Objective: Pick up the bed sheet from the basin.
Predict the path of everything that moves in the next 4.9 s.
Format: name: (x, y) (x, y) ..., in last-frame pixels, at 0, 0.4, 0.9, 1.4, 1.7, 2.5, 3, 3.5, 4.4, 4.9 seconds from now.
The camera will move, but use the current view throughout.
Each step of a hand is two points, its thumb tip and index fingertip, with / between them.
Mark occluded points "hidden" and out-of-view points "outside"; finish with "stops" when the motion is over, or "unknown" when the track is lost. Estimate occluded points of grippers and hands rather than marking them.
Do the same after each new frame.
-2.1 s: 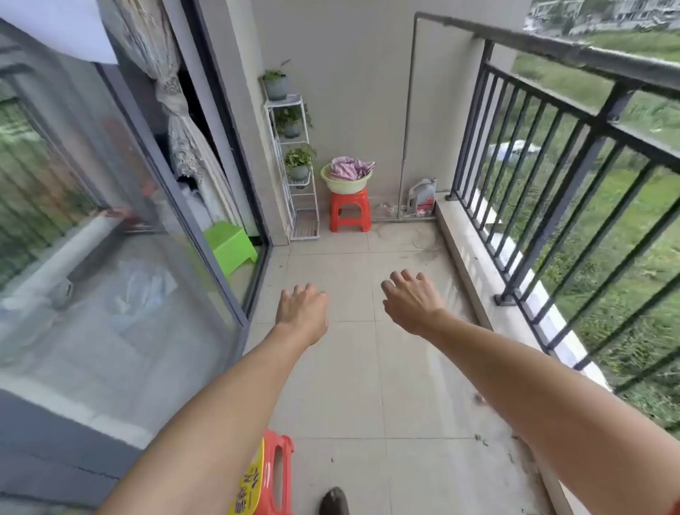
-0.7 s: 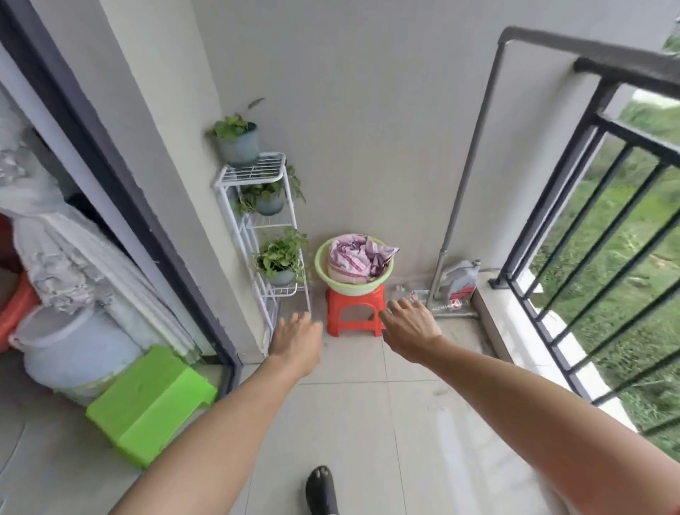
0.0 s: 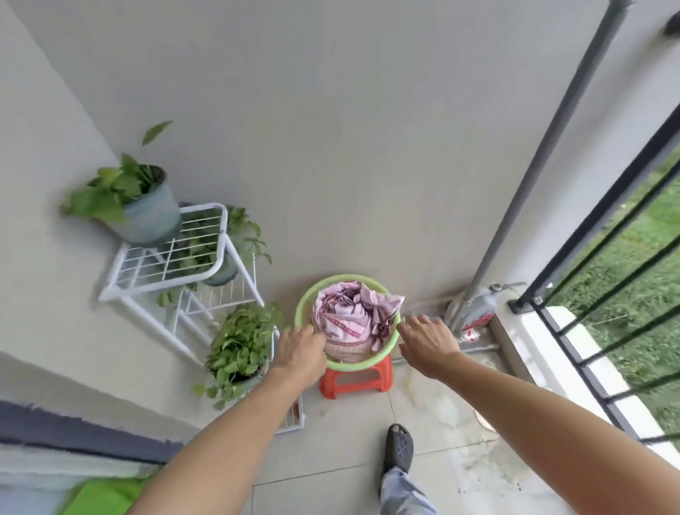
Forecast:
pink floral bed sheet: (354, 317) (354, 317) (351, 309) (348, 289) (358, 265) (341, 217) (363, 219) (337, 223) (345, 202) (321, 191)
left hand: (318, 348)/(320, 342) (338, 296)/(337, 299) (331, 303)/(329, 302) (340, 292)/(320, 270) (336, 275)/(335, 273) (332, 247)/(312, 216) (327, 229)/(330, 216) (317, 187)/(332, 166) (308, 129)/(313, 128) (303, 77)/(306, 74)
right hand: (404, 341)/(403, 330) (398, 290)/(395, 282) (374, 297)/(370, 286) (365, 263)/(355, 256) (377, 239)/(368, 230) (366, 191)/(353, 183) (405, 201)/(401, 188) (371, 206)/(374, 201) (405, 191)/(411, 163) (365, 205)/(364, 207)

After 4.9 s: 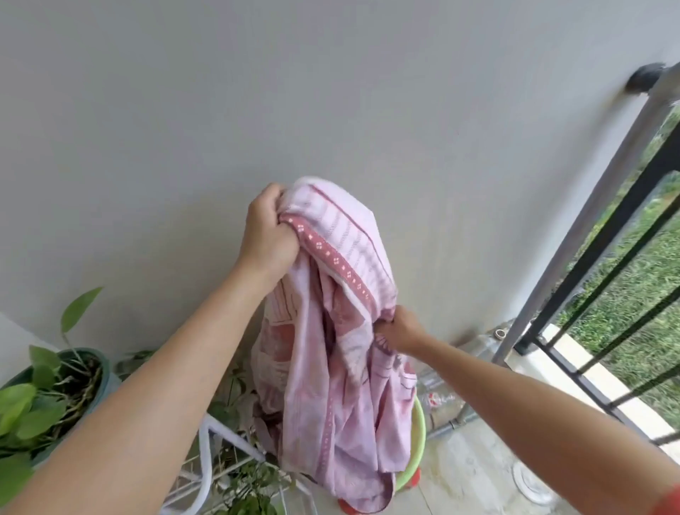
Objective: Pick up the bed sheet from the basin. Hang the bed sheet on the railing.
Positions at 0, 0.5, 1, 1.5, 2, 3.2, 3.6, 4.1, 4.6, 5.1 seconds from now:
pink floral bed sheet: (333, 345) (374, 328) (390, 287) (478, 226) outside outside outside outside outside outside
left hand: (291, 223)/(295, 219) (360, 281)/(372, 264) (365, 179)/(376, 167) (373, 133)/(372, 111) outside outside outside/(672, 139) outside outside outside
right hand: (378, 327)/(377, 329) (414, 170)/(399, 159) (447, 275)/(440, 274) outside outside outside outside outside outside outside

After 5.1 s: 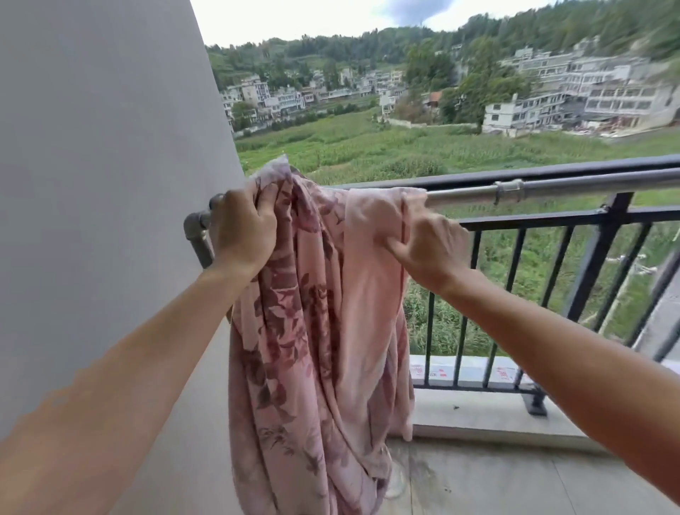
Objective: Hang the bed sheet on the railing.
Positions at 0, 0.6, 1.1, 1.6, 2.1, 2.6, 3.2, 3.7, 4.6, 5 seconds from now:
pink floral bed sheet: (321, 340) (388, 293) (401, 323) (448, 282) (493, 303) (466, 308) (456, 291) (518, 299) (462, 303) (464, 317)
left hand: (269, 179)/(267, 194) (294, 173)/(287, 188) (396, 215)/(381, 195) (401, 144)/(400, 152) (474, 170)/(452, 195) (294, 216)/(280, 219) (322, 170)/(317, 198) (386, 206)/(371, 200) (310, 147)/(300, 159) (310, 223)/(283, 224)
right hand: (382, 233)/(406, 204) (452, 121)/(454, 108) (485, 234)/(505, 219) (661, 23)/(642, 48) (634, 170)/(638, 168) (408, 185)/(405, 172) (431, 128)/(428, 135) (484, 156)/(491, 151) (479, 145)/(488, 151) (407, 180)/(403, 186)

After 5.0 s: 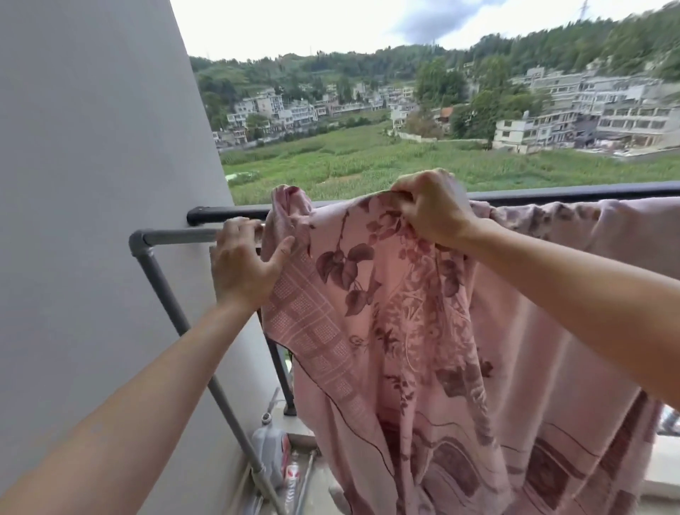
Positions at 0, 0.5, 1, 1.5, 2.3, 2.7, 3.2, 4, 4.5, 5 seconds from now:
pink floral bed sheet: (457, 350) (414, 323) (416, 344) (411, 329) (429, 314) (437, 292) (413, 299) (417, 303) (400, 326) (425, 322)
left hand: (289, 238)/(262, 238) (189, 167)/(183, 189) (212, 202)/(192, 196) (139, 162)/(147, 171) (186, 183)/(176, 180) (351, 164)/(345, 170) (304, 199)/(297, 209) (361, 211)/(347, 214) (327, 218)/(319, 224) (346, 209)/(335, 215)
right hand: (397, 195)/(393, 201) (458, 129)/(459, 140) (294, 218)/(304, 203) (385, 137)/(384, 149) (335, 165)/(349, 183) (470, 177)/(470, 167) (564, 145)/(568, 158) outside/(679, 180) (530, 190)/(534, 196) (457, 201)/(466, 189)

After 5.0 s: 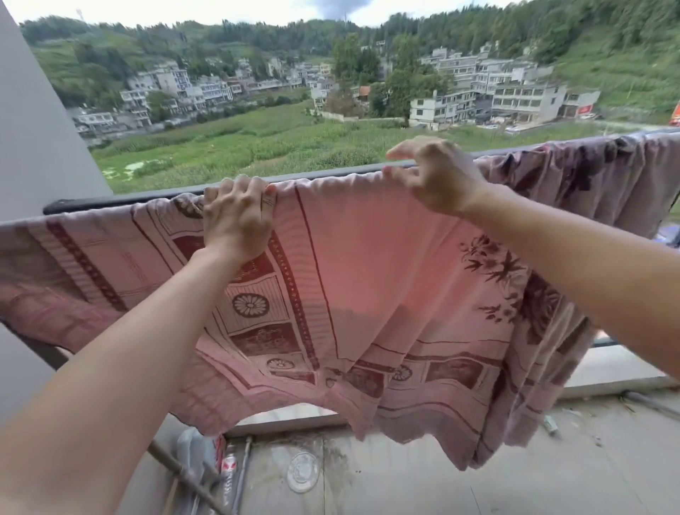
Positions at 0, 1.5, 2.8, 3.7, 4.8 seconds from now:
pink floral bed sheet: (367, 292) (425, 292) (480, 289) (517, 314) (475, 338)
left hand: (273, 185)/(262, 194) (121, 218)/(99, 204) (160, 162)/(142, 165) (392, 186)/(361, 191) (521, 217)/(510, 209)
right hand: (384, 169)/(391, 157) (331, 45)/(332, 56) (400, 124)/(431, 154) (562, 149)/(569, 160) outside/(675, 190)

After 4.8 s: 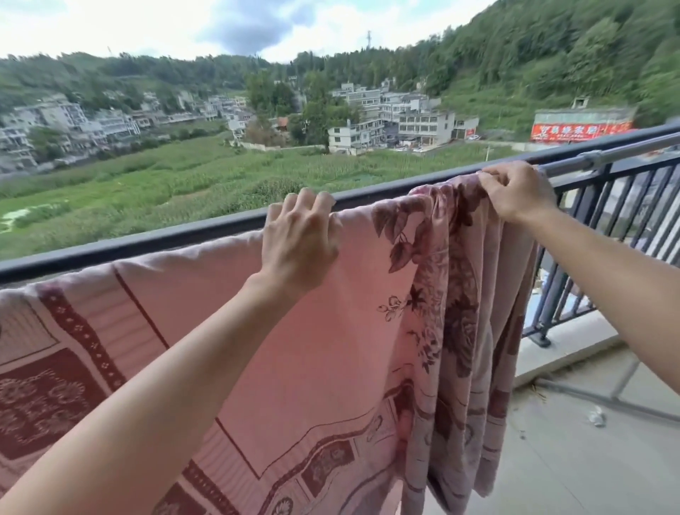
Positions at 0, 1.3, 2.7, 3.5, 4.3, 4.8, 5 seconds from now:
pink floral bed sheet: (319, 356) (291, 373) (390, 319) (368, 344) (366, 325) (401, 380) (458, 391)
left hand: (330, 214)/(324, 207) (251, 228)/(234, 225) (388, 187)/(376, 167) (315, 208)/(290, 176) (353, 168)/(328, 173) (279, 184)/(246, 199) (461, 164)/(433, 146)
right hand: (479, 175)/(480, 177) (415, 179)/(420, 182) (594, 193)/(610, 196) (519, 111)/(507, 119) (495, 144)/(500, 160) (579, 112)/(585, 139) (616, 129)/(605, 132)

